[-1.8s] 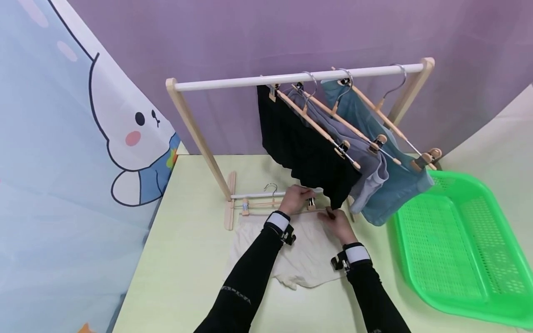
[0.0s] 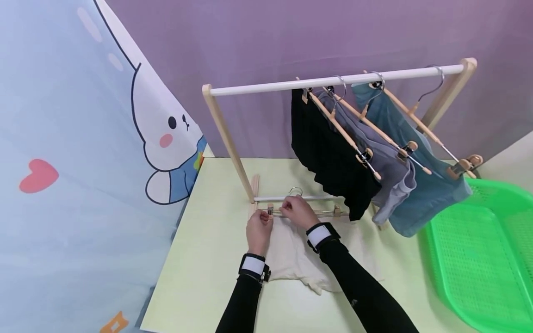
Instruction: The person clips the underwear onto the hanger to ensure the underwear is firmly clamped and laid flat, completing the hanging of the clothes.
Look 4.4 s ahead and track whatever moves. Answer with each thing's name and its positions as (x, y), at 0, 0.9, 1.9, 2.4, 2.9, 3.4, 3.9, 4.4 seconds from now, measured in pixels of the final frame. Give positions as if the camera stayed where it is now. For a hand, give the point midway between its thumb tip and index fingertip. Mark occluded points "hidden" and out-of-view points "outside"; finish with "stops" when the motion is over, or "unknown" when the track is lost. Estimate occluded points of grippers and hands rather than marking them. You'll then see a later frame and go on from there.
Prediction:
wooden clip hanger: hidden (298, 212) (298, 212) (300, 213) (300, 213) (293, 220) (292, 202) hidden
cream underwear: hidden (294, 254) (299, 251) (307, 251) (305, 252) (301, 261) (295, 235) hidden

